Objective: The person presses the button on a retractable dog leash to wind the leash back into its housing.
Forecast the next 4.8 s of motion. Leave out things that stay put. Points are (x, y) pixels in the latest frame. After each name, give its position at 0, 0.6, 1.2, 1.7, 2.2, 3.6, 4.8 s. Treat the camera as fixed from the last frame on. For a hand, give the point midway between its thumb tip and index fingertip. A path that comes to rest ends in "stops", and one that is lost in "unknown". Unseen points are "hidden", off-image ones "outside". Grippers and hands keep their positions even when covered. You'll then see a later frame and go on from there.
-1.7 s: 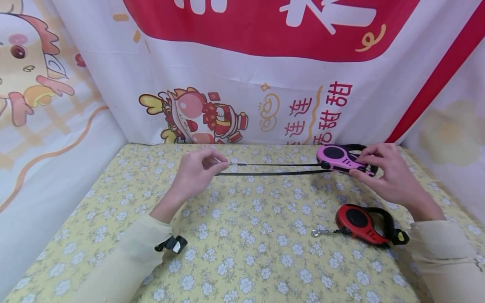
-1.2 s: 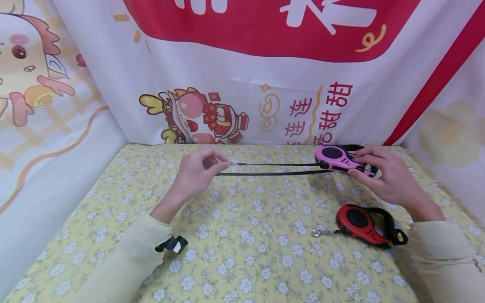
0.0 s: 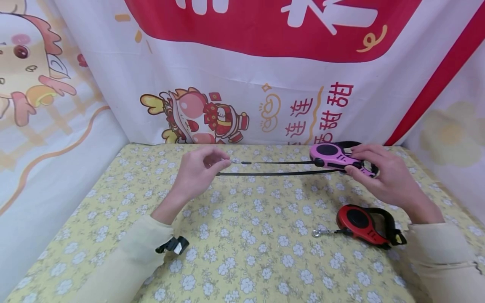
pink retractable dog leash: (334, 156) (334, 156) (333, 155) (331, 156) (328, 156) (306, 167) (350, 180)
left hand: (226, 160) (226, 164) (228, 165) (228, 165) (230, 166) (252, 180) (302, 199)
right hand: (342, 166) (343, 165) (344, 164) (342, 165) (340, 166) (320, 175) (360, 186)

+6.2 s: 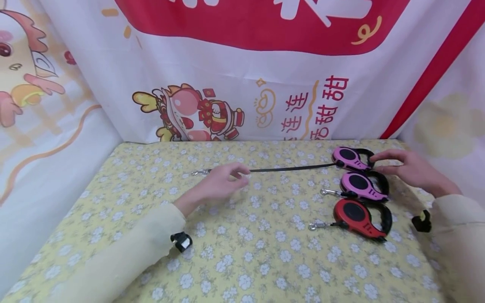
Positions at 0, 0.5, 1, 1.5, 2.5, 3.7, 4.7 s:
pink retractable dog leash: (352, 158) (351, 158) (351, 157) (350, 153) (362, 139) (368, 132) (369, 135)
left hand: (246, 177) (230, 172) (225, 168) (221, 173) (195, 140) (184, 133) (184, 133)
right hand: (368, 163) (361, 164) (359, 161) (355, 164) (364, 149) (371, 146) (373, 146)

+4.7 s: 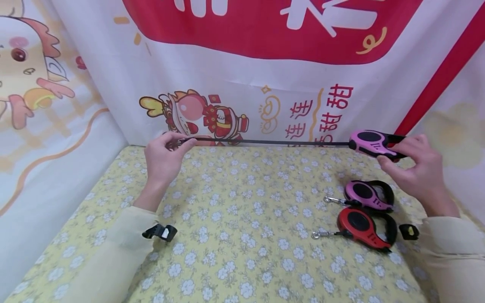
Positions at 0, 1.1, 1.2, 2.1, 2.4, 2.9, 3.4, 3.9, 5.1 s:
pink retractable dog leash: (374, 144) (373, 145) (373, 144) (368, 146) stops
left hand: (189, 139) (192, 140) (193, 140) (196, 141) (196, 142) (197, 142) (198, 143) stops
right hand: (378, 155) (376, 155) (375, 155) (371, 157) stops

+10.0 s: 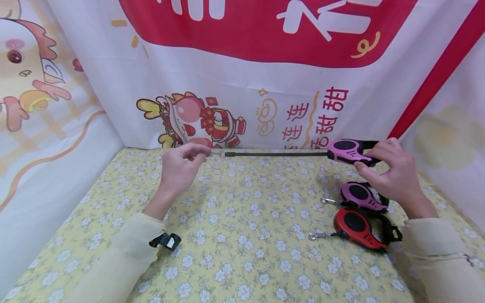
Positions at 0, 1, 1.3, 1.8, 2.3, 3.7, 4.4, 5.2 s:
pink retractable dog leash: (351, 151) (348, 153) (346, 153) (343, 153) (340, 155) (334, 157) (329, 157) (326, 157)
right hand: (355, 162) (351, 164) (351, 165) (348, 164) (345, 167) (338, 170) (334, 172) (330, 173)

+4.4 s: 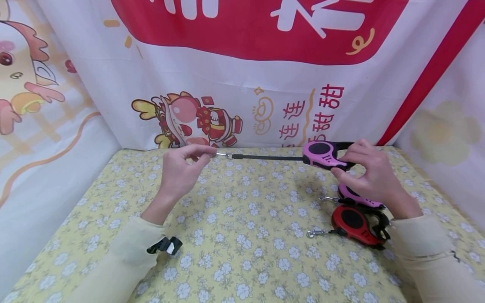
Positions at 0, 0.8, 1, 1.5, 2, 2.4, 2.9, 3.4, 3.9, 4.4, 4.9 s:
pink retractable dog leash: (326, 155) (322, 155) (320, 155) (317, 156) (312, 157) (307, 158) (302, 162) (297, 165) stops
left hand: (209, 151) (209, 151) (210, 151) (213, 153) (219, 154) (221, 156) (229, 162) (236, 166) stops
right hand: (330, 169) (326, 170) (326, 171) (323, 172) (321, 172) (317, 176) (312, 179) (308, 183) stops

